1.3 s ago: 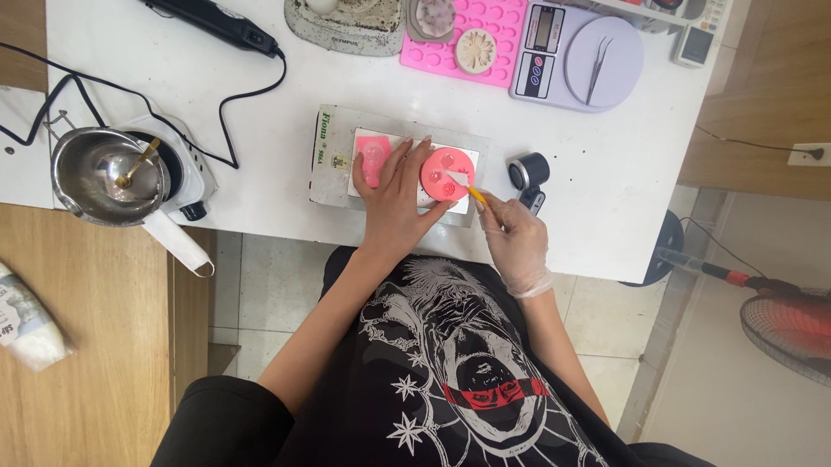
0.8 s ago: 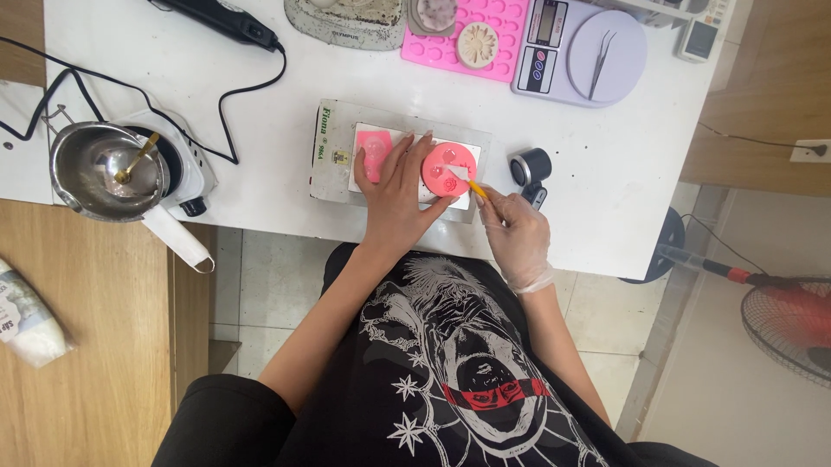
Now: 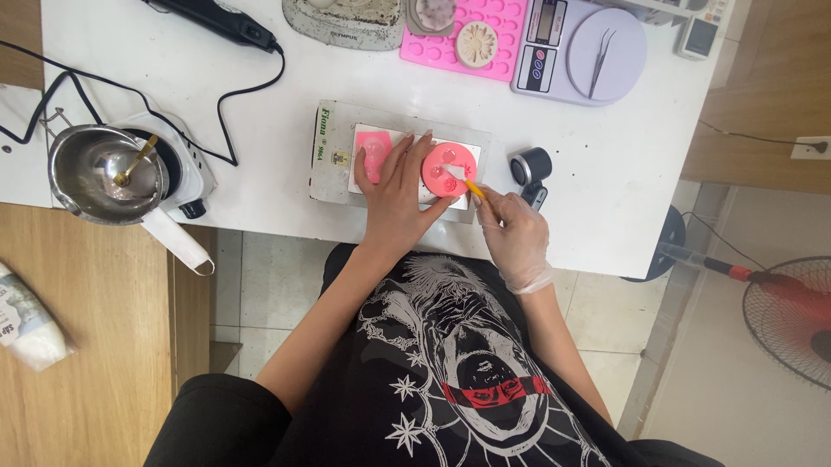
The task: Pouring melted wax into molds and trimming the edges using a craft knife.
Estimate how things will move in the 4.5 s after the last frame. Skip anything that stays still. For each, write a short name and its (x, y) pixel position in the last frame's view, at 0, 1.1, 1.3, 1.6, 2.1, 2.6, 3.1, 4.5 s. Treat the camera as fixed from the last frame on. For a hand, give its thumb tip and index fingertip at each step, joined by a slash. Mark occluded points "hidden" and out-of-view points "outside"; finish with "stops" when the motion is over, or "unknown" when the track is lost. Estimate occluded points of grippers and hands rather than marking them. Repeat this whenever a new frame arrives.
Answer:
yellow-handled craft knife: (475, 189) (475, 202) (475, 201) (484, 199) (485, 200) (494, 196) (498, 188) (493, 202)
left hand: (456, 196)/(424, 138) (436, 204)/(413, 153) (425, 198)/(414, 168) (417, 197)/(410, 177) (420, 194)/(406, 183) (169, 158)/(144, 153) (95, 157)/(90, 150) (459, 210)/(439, 144)
right hand: (477, 200)/(480, 186) (483, 217)/(482, 202) (484, 217)/(482, 200) (491, 213)/(491, 196) (491, 214)/(491, 198) (497, 209)/(499, 195) (502, 203)/(508, 188) (507, 213)/(500, 221)

